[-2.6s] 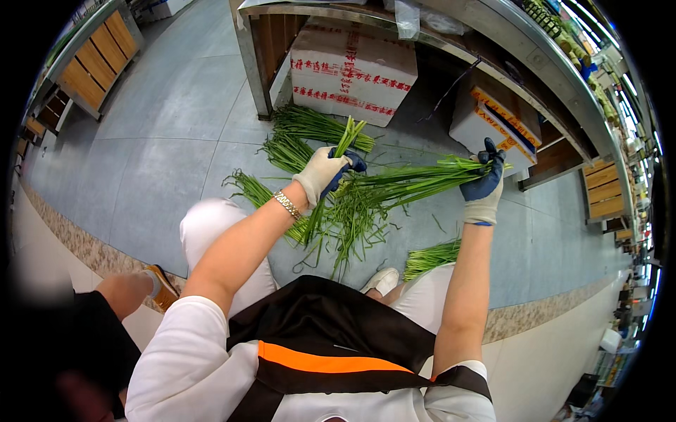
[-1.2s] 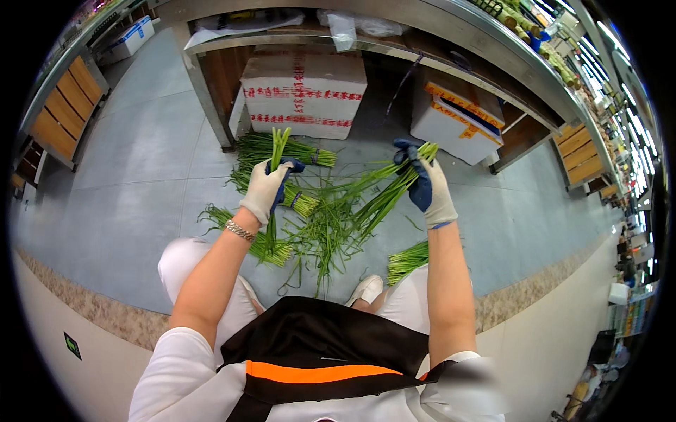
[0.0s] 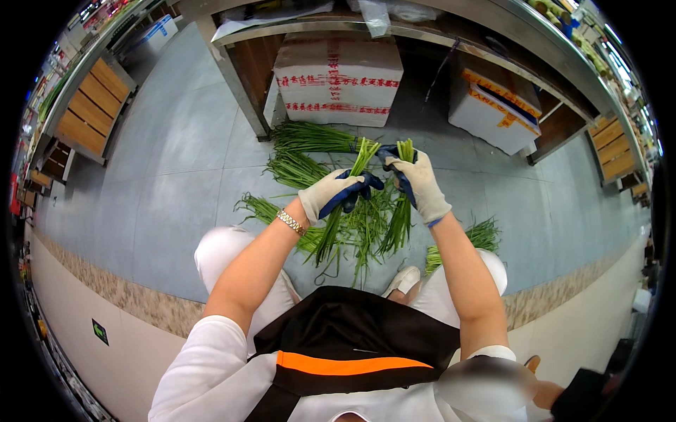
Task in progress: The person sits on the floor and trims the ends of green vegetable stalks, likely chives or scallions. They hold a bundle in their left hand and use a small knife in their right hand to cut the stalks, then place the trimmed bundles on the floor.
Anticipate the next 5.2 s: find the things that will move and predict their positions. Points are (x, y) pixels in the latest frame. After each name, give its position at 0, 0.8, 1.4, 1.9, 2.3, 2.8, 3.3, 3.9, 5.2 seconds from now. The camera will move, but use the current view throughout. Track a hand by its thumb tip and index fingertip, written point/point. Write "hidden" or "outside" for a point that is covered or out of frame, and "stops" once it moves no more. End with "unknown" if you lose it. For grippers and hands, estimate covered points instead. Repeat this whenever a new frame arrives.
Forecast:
thick bunch of green chives: (404, 198) (421, 193) (402, 193) (420, 190) (397, 191) (393, 198) (397, 198) (395, 199) (393, 184)
thin bunch of green chives: (341, 197) (333, 189) (354, 180) (342, 191) (348, 196) (351, 202) (346, 184) (352, 172) (352, 170)
left hand: (366, 178)/(378, 186) (354, 169)/(366, 175) (371, 179)/(378, 174) (361, 185)/(370, 184) (368, 183)/(378, 182) (373, 189)/(381, 190) (368, 173)/(377, 179) (372, 179)/(369, 166) (365, 179)/(368, 163)
right hand: (393, 163)/(387, 160) (420, 145)/(416, 148) (389, 166)/(385, 161) (423, 144)/(419, 147) (411, 147)/(402, 150) (387, 163)/(381, 157) (393, 157)/(390, 159) (387, 165)/(384, 164) (387, 165)/(392, 165)

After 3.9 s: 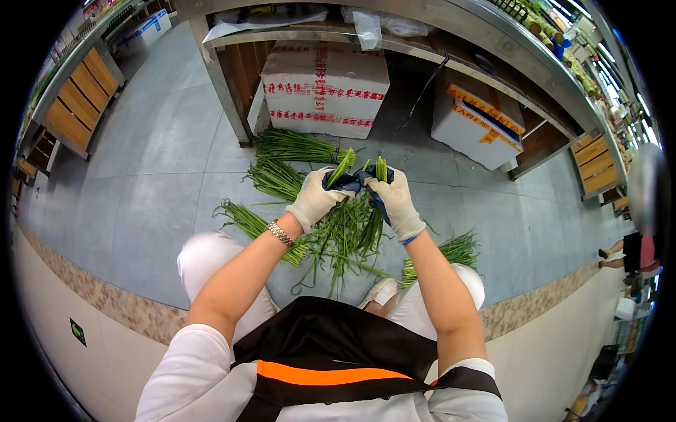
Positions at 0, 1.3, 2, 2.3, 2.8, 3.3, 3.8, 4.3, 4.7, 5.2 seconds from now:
thick bunch of green chives: (375, 213) (373, 198) (378, 201) (409, 211) (379, 219) (424, 197) (403, 209) (395, 210) (403, 209) (473, 196)
thin bunch of green chives: (333, 185) (333, 183) (333, 189) (331, 192) (337, 189) (342, 201) (340, 191) (341, 193) (341, 192) (357, 264)
left hand: (352, 192)/(350, 179) (345, 192)/(349, 176) (343, 201)/(350, 191) (345, 208)/(344, 201) (352, 206)/(356, 198) (352, 211)/(353, 207) (356, 195)/(363, 196) (358, 197)/(363, 195) (356, 195)/(356, 200) (361, 273)/(365, 260)
right hand: (368, 179)/(365, 178) (368, 179)/(373, 179) (374, 185)/(378, 178) (413, 170)/(414, 174) (379, 184)/(375, 183) (441, 156)/(438, 156) (401, 168)/(396, 173) (395, 178)/(389, 170) (435, 161)/(419, 160) (512, 174)/(508, 166)

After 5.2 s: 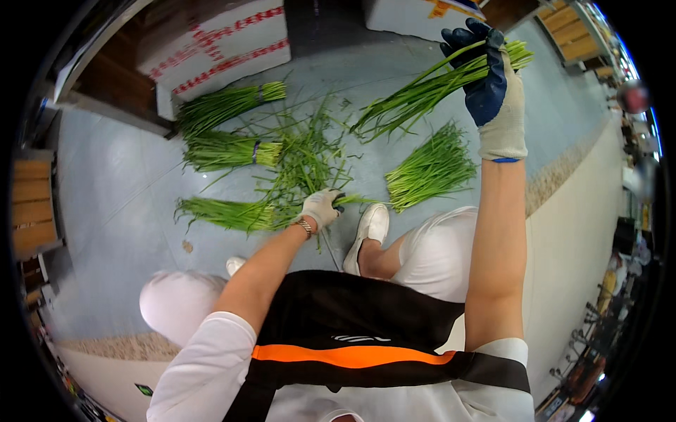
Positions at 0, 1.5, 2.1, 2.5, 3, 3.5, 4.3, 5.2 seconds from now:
thick bunch of green chives: (438, 88) (284, 149) (271, 164) (279, 163) (296, 139) (302, 125) (350, 112) (348, 94)
thin bunch of green chives: (333, 203) (218, 181) (239, 147) (249, 142) (179, 149) (178, 159) (175, 174) (234, 172)
left hand: (341, 211)/(340, 193) (243, 179)/(258, 177) (254, 146)/(252, 134) (258, 146)/(254, 134) (195, 136)/(199, 133) (189, 141)/(202, 133) (181, 146)/(200, 140) (261, 184)/(257, 176)
right hand: (489, 46)/(479, 36) (297, 44)/(263, 45) (276, 75)/(261, 79) (275, 96)/(265, 97) (335, 44)/(307, 44) (334, 40)/(311, 48) (435, 20)/(412, 8) (428, 24)/(414, 16)

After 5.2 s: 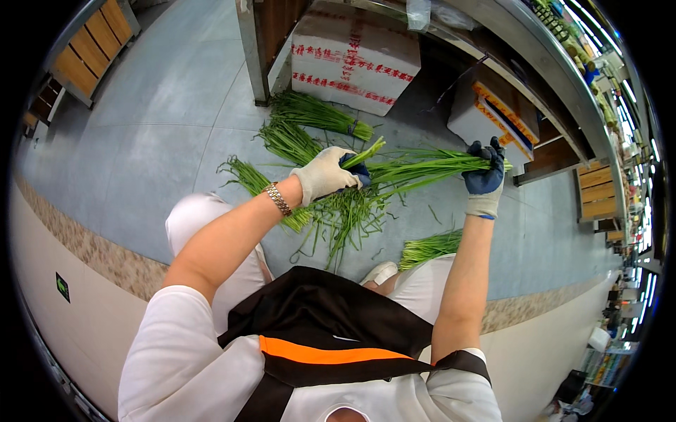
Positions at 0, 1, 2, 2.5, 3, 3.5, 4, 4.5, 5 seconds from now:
thick bunch of green chives: (433, 167) (401, 184) (389, 187) (369, 210) (392, 196) (397, 195) (395, 197) (400, 196) (401, 198)
thin bunch of green chives: (346, 166) (368, 152) (352, 156) (364, 145) (311, 146) (321, 159) (351, 166) (348, 169) (350, 173)
left hand: (361, 186)/(359, 179) (375, 157)/(385, 173) (369, 154)/(375, 161) (376, 151)/(374, 136) (333, 129)/(344, 136) (348, 147)/(357, 152) (367, 189)/(372, 178) (367, 185)/(362, 181) (364, 193)/(367, 189)
right hand: (502, 151)/(498, 143) (395, 153)/(394, 148) (401, 158)/(402, 150) (366, 184)/(360, 182) (436, 149)/(423, 142) (445, 149)/(430, 141) (433, 148)/(418, 143) stops

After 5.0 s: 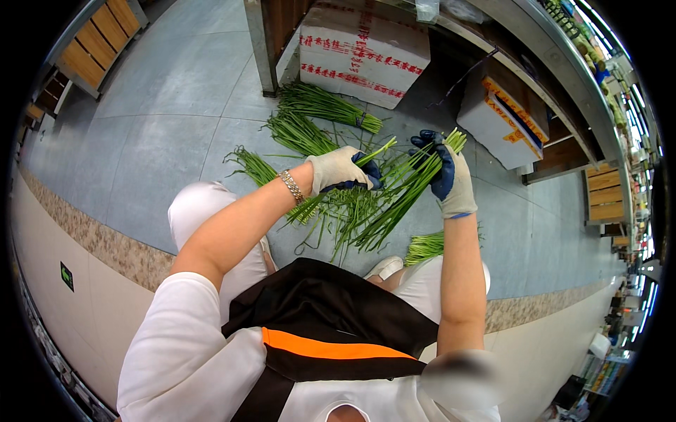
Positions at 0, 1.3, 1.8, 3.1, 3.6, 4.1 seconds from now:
thin bunch of green chives: (356, 164) (361, 166) (358, 152) (365, 151) (355, 154) (352, 154)
left hand: (370, 184)/(373, 181) (374, 153)/(379, 159) (373, 159)/(375, 155) (383, 154)/(387, 165) (375, 151)/(383, 164) (373, 146)/(383, 160)
right hand: (441, 142)/(427, 136) (409, 145)/(405, 147) (404, 150)/(400, 150) (411, 151)/(405, 152) (414, 151)/(409, 149) (406, 159)/(402, 151)

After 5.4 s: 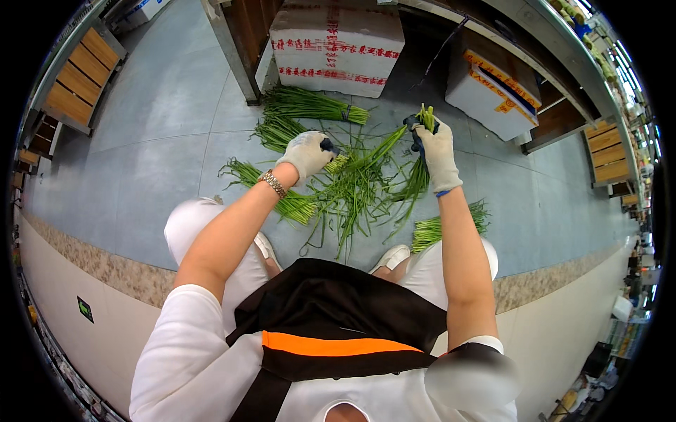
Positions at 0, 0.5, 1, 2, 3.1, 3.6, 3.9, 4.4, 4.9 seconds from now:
thick bunch of green chives: (419, 167) (409, 167) (396, 175) (401, 174) (374, 165) (377, 160) (377, 164) (397, 177) (397, 169)
left hand: (331, 155)/(330, 147) (346, 139)/(356, 127) (365, 150)/(362, 145) (362, 155)/(367, 146) (359, 156)/(362, 147) (353, 154)/(354, 137) (347, 152)/(350, 137) (357, 154)/(362, 152) (361, 155)/(359, 145)
right hand: (415, 125)/(412, 121) (410, 125)/(405, 123) (386, 134)/(382, 134) (392, 138)/(390, 139) (375, 143)/(381, 126) (374, 145)/(382, 128) (375, 145)/(379, 125) (391, 148)/(384, 142) (384, 149)/(381, 138)

